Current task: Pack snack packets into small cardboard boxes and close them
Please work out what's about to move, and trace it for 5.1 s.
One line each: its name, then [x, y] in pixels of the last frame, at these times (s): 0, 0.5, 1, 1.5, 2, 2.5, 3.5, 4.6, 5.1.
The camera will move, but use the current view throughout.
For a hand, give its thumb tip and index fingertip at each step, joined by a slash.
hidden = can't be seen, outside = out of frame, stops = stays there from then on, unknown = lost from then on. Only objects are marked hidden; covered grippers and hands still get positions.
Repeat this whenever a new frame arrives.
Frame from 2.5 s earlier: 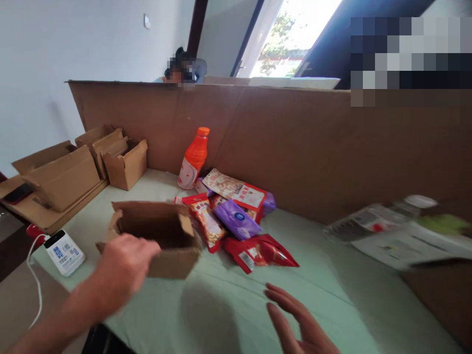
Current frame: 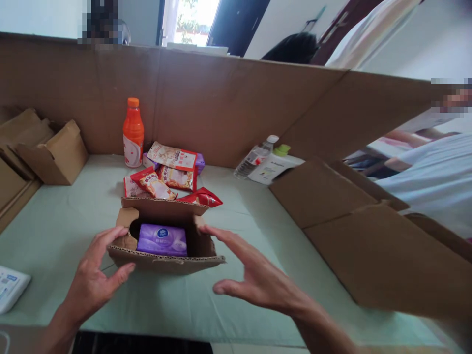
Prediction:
small cardboard box: [164, 239] [168, 231] [170, 236] [166, 236] [296, 244] [309, 190] [280, 188] stops
small cardboard box: [55, 155] [55, 155] [55, 155] [55, 155] [55, 155] [55, 155] [55, 155] [149, 249] [152, 250]
left hand: [127, 256]/[123, 228] [129, 241]/[125, 223] [130, 230]/[137, 215] [121, 261]/[128, 234] [236, 233]/[247, 213] [296, 204]/[290, 190] [174, 237]/[182, 225] [80, 304]/[77, 285] [120, 280]/[97, 256]
right hand: [213, 286]/[204, 228] [205, 240]/[204, 228] [198, 238]/[198, 214] [190, 269]/[189, 232] [299, 275]/[315, 258] [297, 201]/[327, 203] [224, 244]/[233, 234] [188, 240]/[182, 233] [186, 226]/[176, 229]

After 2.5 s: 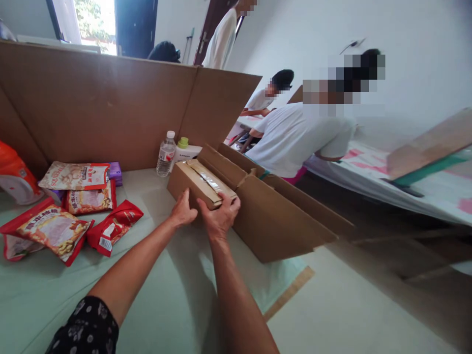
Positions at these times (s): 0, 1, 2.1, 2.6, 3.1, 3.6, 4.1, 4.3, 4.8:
small cardboard box: [201, 189] [176, 201] stops
small cardboard box: outside outside outside outside [47, 347] [58, 337] [63, 313] [66, 315] [11, 347]
red and yellow snack packet: [49, 230] [49, 230] [49, 230] [49, 230] [46, 229] outside outside outside outside
left hand: [199, 203]/[193, 189] [81, 305]/[91, 280] unknown
right hand: [199, 199]/[218, 193] [155, 269]/[165, 248] [78, 321]/[87, 297] [73, 300]/[76, 297] [52, 250]/[57, 230] outside [48, 332]/[50, 337] [56, 349]/[47, 343] outside/[82, 303]

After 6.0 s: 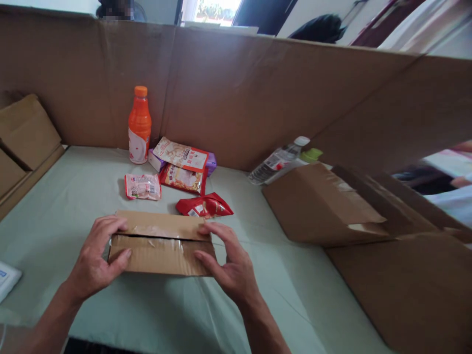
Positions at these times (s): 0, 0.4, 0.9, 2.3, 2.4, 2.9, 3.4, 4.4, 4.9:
small cardboard box: [162, 244] [162, 241] [205, 267] [368, 259] stops
small cardboard box: [8, 175] [8, 175] [8, 175] [8, 175] [8, 175] outside [81, 233] [156, 257] [159, 259]
left hand: [124, 243]/[128, 220] [116, 258]/[126, 236] [151, 273]/[165, 251] [237, 329]/[241, 317] [193, 320]/[201, 302] outside [56, 236]/[71, 221] [112, 274]/[110, 269] unknown
right hand: [200, 248]/[202, 222] [194, 275]/[192, 232] [240, 317]/[247, 270] [235, 309]/[238, 286] [196, 285]/[199, 262] [158, 256]/[161, 238] [161, 240]/[161, 233] [212, 253]/[194, 243] [201, 168]/[193, 155]

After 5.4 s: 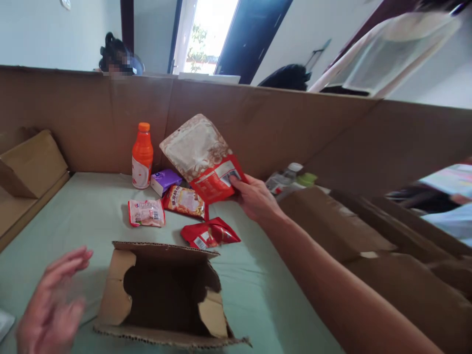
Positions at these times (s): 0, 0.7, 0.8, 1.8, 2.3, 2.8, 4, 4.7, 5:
small cardboard box: [166, 293] [166, 293] [166, 293] [166, 293] [166, 293] [151, 283] [153, 299] [153, 291] [151, 281]
beige and red snack pouch: [203, 157] [149, 246] [138, 264] [219, 268] [267, 317] [231, 307] [149, 285] [157, 269] [151, 277]

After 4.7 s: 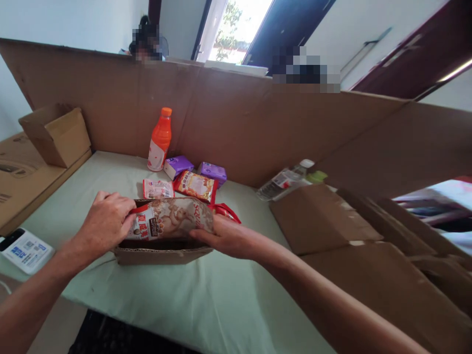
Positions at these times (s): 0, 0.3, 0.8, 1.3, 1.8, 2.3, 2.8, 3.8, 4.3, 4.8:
small cardboard box: [164, 241] [162, 235] [165, 233] [161, 233] [160, 230] [157, 231] [159, 231] [303, 269] [303, 207] [290, 203]
beige and red snack pouch: [171, 219] [166, 225] [166, 230] [160, 230] [158, 227] [158, 227] hidden hidden hidden hidden
left hand: [133, 214]/[132, 216] [133, 218]/[132, 225] [133, 225]/[132, 232] [136, 217]/[138, 219] [126, 249]/[116, 219] [126, 234]/[118, 210] [123, 228]/[135, 223] [261, 239]/[264, 213] [282, 242]/[288, 216] [287, 240]/[285, 230]

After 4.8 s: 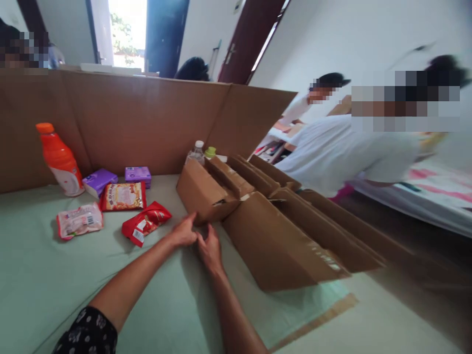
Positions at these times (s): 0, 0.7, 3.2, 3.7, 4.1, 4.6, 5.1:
small cardboard box: outside outside outside outside outside [114, 305] [112, 313]
red snack packet with barcode: [146, 223] [133, 235] [94, 236] outside outside [48, 321] [40, 326]
left hand: [206, 227]/[204, 217] [25, 275]/[37, 256] unknown
right hand: [197, 231]/[205, 218] [134, 229]/[137, 228] [109, 220]/[117, 219] [12, 267]/[43, 234] [23, 274]/[44, 245] [89, 301]/[88, 299] [72, 222]/[80, 224]

